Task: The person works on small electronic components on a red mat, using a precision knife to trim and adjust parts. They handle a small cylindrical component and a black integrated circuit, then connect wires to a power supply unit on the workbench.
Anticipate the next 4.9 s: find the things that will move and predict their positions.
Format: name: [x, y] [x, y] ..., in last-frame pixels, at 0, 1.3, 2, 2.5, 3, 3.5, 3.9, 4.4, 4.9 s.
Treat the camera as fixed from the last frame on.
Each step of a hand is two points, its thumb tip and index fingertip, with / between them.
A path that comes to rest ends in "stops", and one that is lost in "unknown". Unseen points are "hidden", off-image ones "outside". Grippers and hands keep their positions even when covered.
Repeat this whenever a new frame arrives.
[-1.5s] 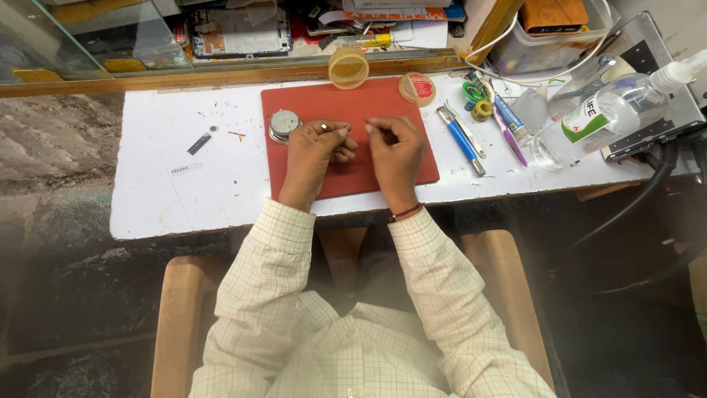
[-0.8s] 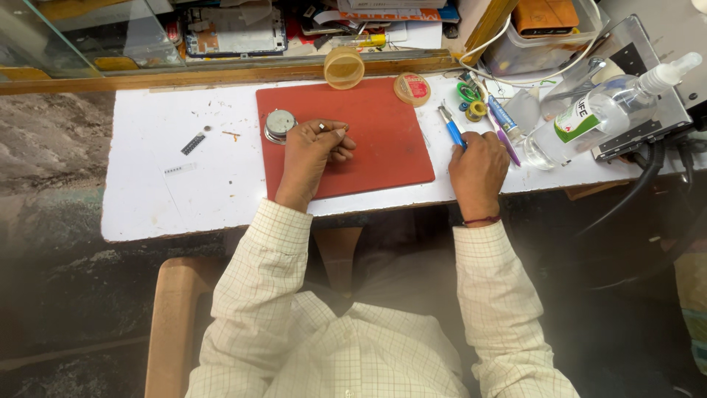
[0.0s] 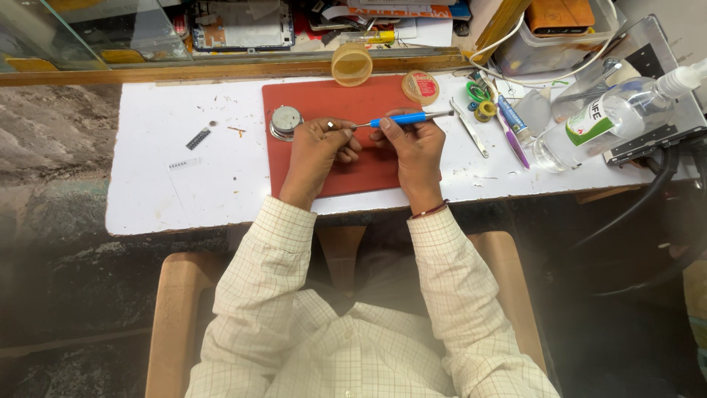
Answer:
blue-handled precision knife: [407, 118] [413, 123] [416, 122] [447, 126] [448, 112] [441, 151] [431, 127] [409, 141] [399, 143]
right hand: [387, 120]/[388, 117] [393, 116]/[394, 121] [392, 115]/[395, 118] [431, 106]/[428, 115] [432, 108]/[443, 101] [445, 129]/[414, 104] [409, 124]/[387, 112] [376, 135]/[374, 126] [375, 132]/[376, 127]

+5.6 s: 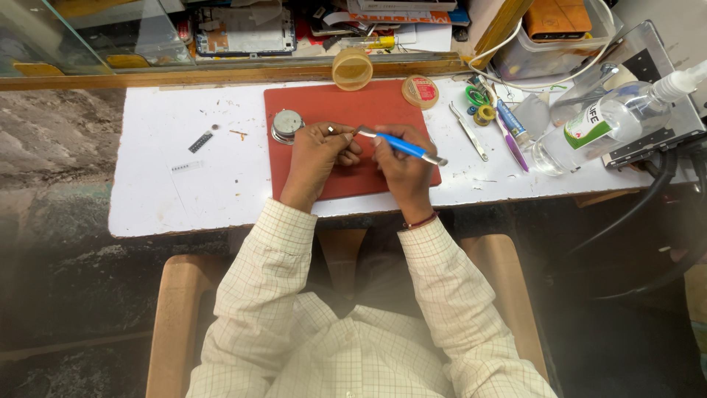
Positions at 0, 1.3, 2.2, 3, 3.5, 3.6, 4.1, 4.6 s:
blue-handled precision knife: [402, 145] [400, 147] [415, 144] [408, 148] [432, 140] [430, 140] [435, 137] [479, 114]
flex cable with white connector: [350, 133] [350, 133] [348, 132] [351, 134] [346, 131] [347, 131] [345, 132] [355, 162]
left hand: [347, 134]/[353, 131] [349, 135]/[354, 132] [346, 134]/[353, 133] [347, 135]/[354, 134] [345, 133]/[352, 131] [345, 132]/[352, 132] [348, 132]/[348, 128] [354, 158]/[347, 155]
right hand: [376, 136]/[377, 129] [376, 137]/[377, 130] [392, 136]/[396, 125] [379, 140]/[378, 133] [413, 127]/[417, 122] [412, 128]/[415, 122] [429, 123]/[418, 123] [458, 105]/[470, 107]

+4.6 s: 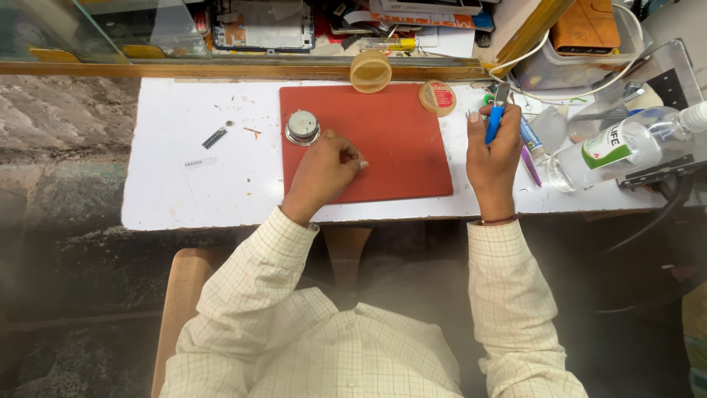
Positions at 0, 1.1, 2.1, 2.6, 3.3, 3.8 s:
blue-handled precision knife: [494, 122] [462, 141] [468, 141] [461, 136] stops
flex cable with white connector: [366, 167] [352, 143] stops
perforated metal plate with black pad: [669, 116] [669, 116] [669, 116] [669, 116] [652, 99] [649, 97]
left hand: [365, 163]/[357, 160] [268, 159]/[264, 149] [309, 260]/[288, 228] [329, 304]/[327, 283] [338, 323]/[346, 317] [398, 306]/[397, 299]
right hand: [475, 114]/[487, 116] [454, 138]/[462, 124] [474, 155]/[481, 148] [549, 188]/[559, 179] [618, 151]/[632, 151] [604, 157]/[617, 149]

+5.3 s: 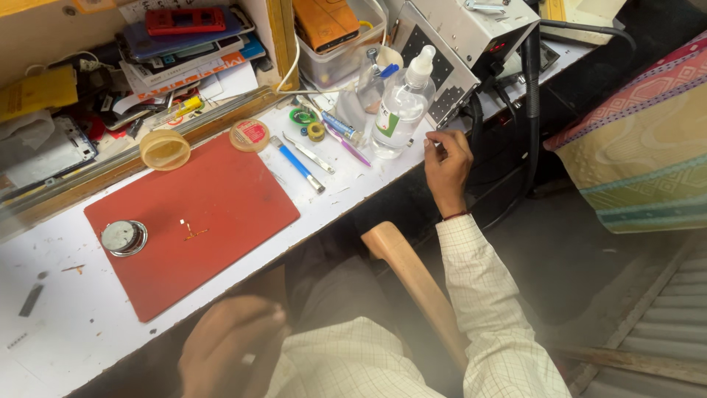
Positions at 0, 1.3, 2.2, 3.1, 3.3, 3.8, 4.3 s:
perforated metal plate with black pad: [437, 66] [434, 65] [418, 65] [433, 71] stops
left hand: [285, 324]/[277, 315] [395, 205]/[387, 185] [405, 170]/[399, 154] [402, 167]/[396, 153] [399, 166]/[396, 155] [393, 162]/[391, 156] [366, 269]/[368, 257]
right hand: [425, 144]/[427, 134] [436, 119]/[446, 113] [430, 122]/[435, 119] [442, 137]/[450, 127] [406, 166]/[410, 160] [463, 156]/[465, 149] [389, 201]/[388, 194]

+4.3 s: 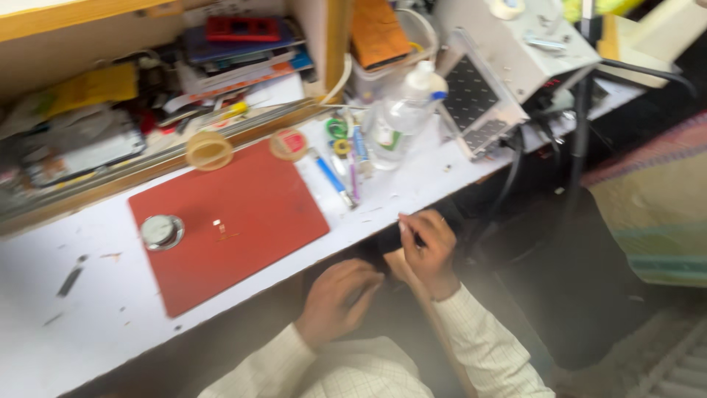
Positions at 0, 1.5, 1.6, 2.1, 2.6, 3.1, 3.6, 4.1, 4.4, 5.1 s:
round metal cylinder: [161, 231] [161, 231] [161, 231] [149, 252] [104, 256] [85, 264] [80, 271] stops
left hand: [375, 290]/[377, 279] [191, 305]/[172, 299] [190, 303]/[171, 298] [183, 262]/[130, 244] [134, 262]/[95, 254] [114, 272]/[71, 261] [55, 321]/[38, 310] [117, 287]/[108, 292] [120, 284]/[117, 294] [111, 289]/[105, 296]
right hand: [404, 223]/[403, 216] [299, 224]/[298, 217] [300, 224]/[297, 218] [296, 227]/[293, 221] [297, 225]/[295, 219] [295, 226]/[292, 220] [273, 241]/[269, 234] [249, 257]/[244, 251] [263, 254]/[259, 249] [265, 255]/[261, 249]

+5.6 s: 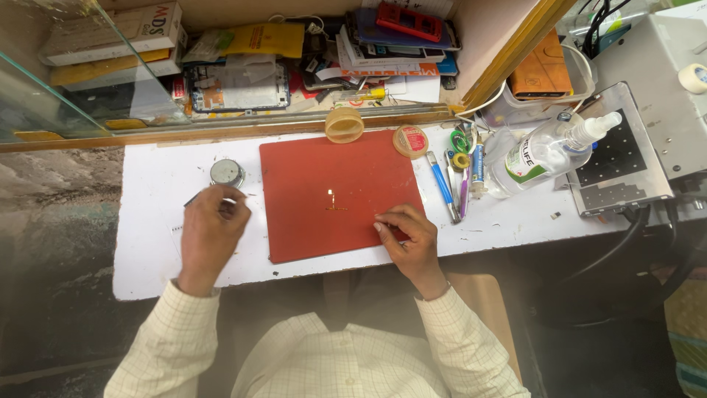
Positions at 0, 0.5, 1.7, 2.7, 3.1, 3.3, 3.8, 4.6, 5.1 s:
small orange flex cable: [230, 201] [346, 222] [359, 196] [363, 198] [364, 198] [367, 197] [370, 199] [372, 204] [369, 194]
left hand: [242, 204]/[241, 201] [331, 226]/[333, 220] [350, 195]/[351, 204] [357, 193]/[360, 202] [355, 194]/[360, 200] [359, 198]/[360, 199] [364, 203]/[359, 198] [365, 202]/[360, 201] [365, 202]/[362, 186]
right hand: [379, 224]/[378, 217] [358, 218]/[350, 211] [373, 201]/[372, 187] [379, 192]/[374, 192] [379, 193]/[376, 195] [378, 194]/[375, 196] [379, 200]/[377, 194] [379, 208]/[380, 201] [383, 195]/[380, 191]

